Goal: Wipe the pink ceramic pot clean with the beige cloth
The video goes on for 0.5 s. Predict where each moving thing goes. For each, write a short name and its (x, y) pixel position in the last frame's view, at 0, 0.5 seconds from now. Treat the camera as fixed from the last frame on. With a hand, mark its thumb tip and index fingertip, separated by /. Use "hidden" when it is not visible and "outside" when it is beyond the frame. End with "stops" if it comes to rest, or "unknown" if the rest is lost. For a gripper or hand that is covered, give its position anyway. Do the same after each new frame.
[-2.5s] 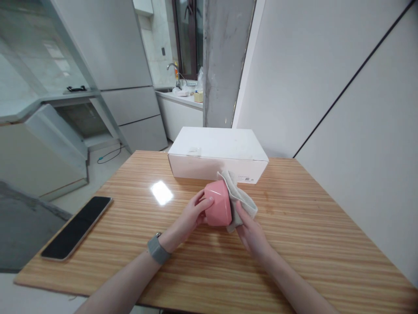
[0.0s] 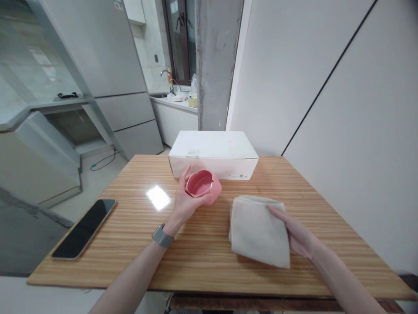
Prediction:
pink ceramic pot: (203, 187) (218, 197)
beige cloth: (259, 230) (292, 254)
left hand: (211, 193)/(191, 167) (227, 205)/(207, 172)
right hand: (265, 209)/(259, 213) (296, 231)/(306, 224)

